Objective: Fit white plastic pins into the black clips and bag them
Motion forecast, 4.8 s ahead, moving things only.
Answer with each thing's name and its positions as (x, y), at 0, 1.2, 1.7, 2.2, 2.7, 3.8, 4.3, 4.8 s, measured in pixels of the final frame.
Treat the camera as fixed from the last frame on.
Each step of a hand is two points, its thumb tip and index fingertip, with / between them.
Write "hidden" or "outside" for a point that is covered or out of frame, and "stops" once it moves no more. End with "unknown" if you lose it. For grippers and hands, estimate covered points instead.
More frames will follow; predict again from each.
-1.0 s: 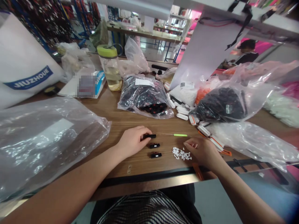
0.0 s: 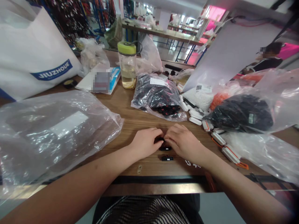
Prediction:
black plastic clip: (160, 139) (162, 139) (162, 139) (162, 141) (161, 141) (165, 145) stops
black plastic clip: hidden hidden hidden hidden hidden (167, 111) (162, 134) (161, 136)
right hand: (167, 138)/(166, 143) (199, 154)/(196, 156) (199, 154)/(199, 159) (169, 140)/(169, 143) (168, 141)/(167, 144) (171, 114)/(170, 112) (167, 137)/(165, 136) (205, 157)/(209, 164)

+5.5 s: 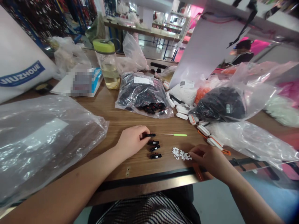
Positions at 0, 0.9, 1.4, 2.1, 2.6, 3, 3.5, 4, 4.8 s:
right hand: (191, 153)/(192, 157) (155, 134)/(155, 136) (155, 135)/(154, 138) (188, 155)/(187, 156) (192, 146)/(190, 147) (192, 147)/(191, 150) (156, 135)/(156, 137) (154, 133)/(155, 139) (155, 112)/(153, 113)

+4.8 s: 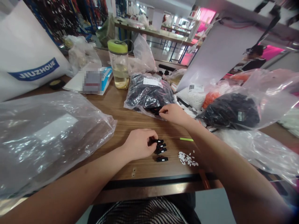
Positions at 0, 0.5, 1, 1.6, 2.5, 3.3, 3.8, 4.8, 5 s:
black plastic clip: (158, 112) (160, 112) (149, 120) (156, 132) (157, 134) (154, 135) (157, 134) stops
left hand: (154, 144)/(156, 141) (152, 131)/(154, 131) (150, 123)/(153, 115) (155, 134)/(159, 132) (155, 136)/(159, 133) (155, 137)/(157, 134) stops
right hand: (162, 114)/(160, 115) (161, 116)/(160, 113) (152, 126)/(150, 122) (197, 150)/(193, 152) (165, 134)/(165, 137) (164, 136)/(159, 137) (194, 152)/(193, 157) (196, 155)/(197, 161) (196, 155)/(196, 160)

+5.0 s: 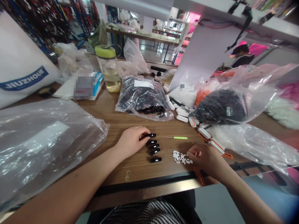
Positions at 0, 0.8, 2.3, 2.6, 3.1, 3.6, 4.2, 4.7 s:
black plastic clip: hidden hidden (152, 109) (153, 111) (151, 117) (148, 123) (147, 131) (146, 131)
left hand: (148, 138)/(150, 136) (147, 138)/(149, 137) (143, 137)/(150, 135) (142, 131)/(147, 130) (143, 130)/(146, 125) (144, 129)/(145, 119) (145, 133)/(148, 131) (145, 133)/(148, 131)
right hand: (190, 153)/(191, 158) (155, 134)/(154, 137) (153, 111)/(155, 110) (156, 113)/(153, 112) (154, 117)/(150, 118) (151, 124)/(147, 123) (181, 147)/(186, 154) (182, 153)/(180, 156)

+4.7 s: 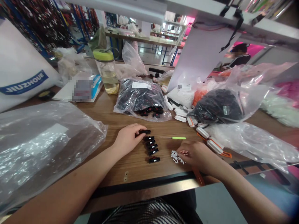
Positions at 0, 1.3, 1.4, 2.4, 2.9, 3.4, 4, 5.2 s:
right hand: (181, 153)/(179, 156) (186, 148)/(187, 154) (186, 147)/(188, 154) (183, 146)/(187, 154) (184, 145)/(186, 150) (185, 145)/(187, 151) (184, 147)/(185, 151) (151, 132)/(147, 135)

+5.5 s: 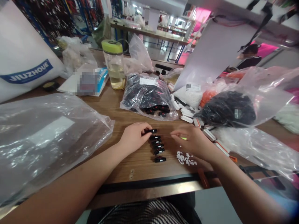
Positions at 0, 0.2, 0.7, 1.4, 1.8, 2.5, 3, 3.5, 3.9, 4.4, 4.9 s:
black plastic clip: hidden hidden hidden hidden hidden hidden (164, 115) (162, 112) (161, 109) (149, 123) (146, 124)
left hand: (149, 134)/(150, 132) (149, 134)/(150, 131) (149, 134)/(150, 131) (149, 134)/(150, 131) (149, 134)/(150, 132) (149, 134)/(150, 132) (149, 132)/(151, 132) (149, 130)/(151, 131) (148, 128)/(151, 129) (152, 129)/(155, 125) (147, 128)/(146, 124)
right hand: (173, 136)/(170, 138) (183, 147)/(184, 153) (184, 147)/(181, 149) (170, 137)/(170, 140) (154, 129)/(154, 131) (175, 137)/(172, 138) (171, 116)/(166, 116) (163, 116)/(161, 113) (163, 112)/(160, 109) (151, 128)/(142, 116) unknown

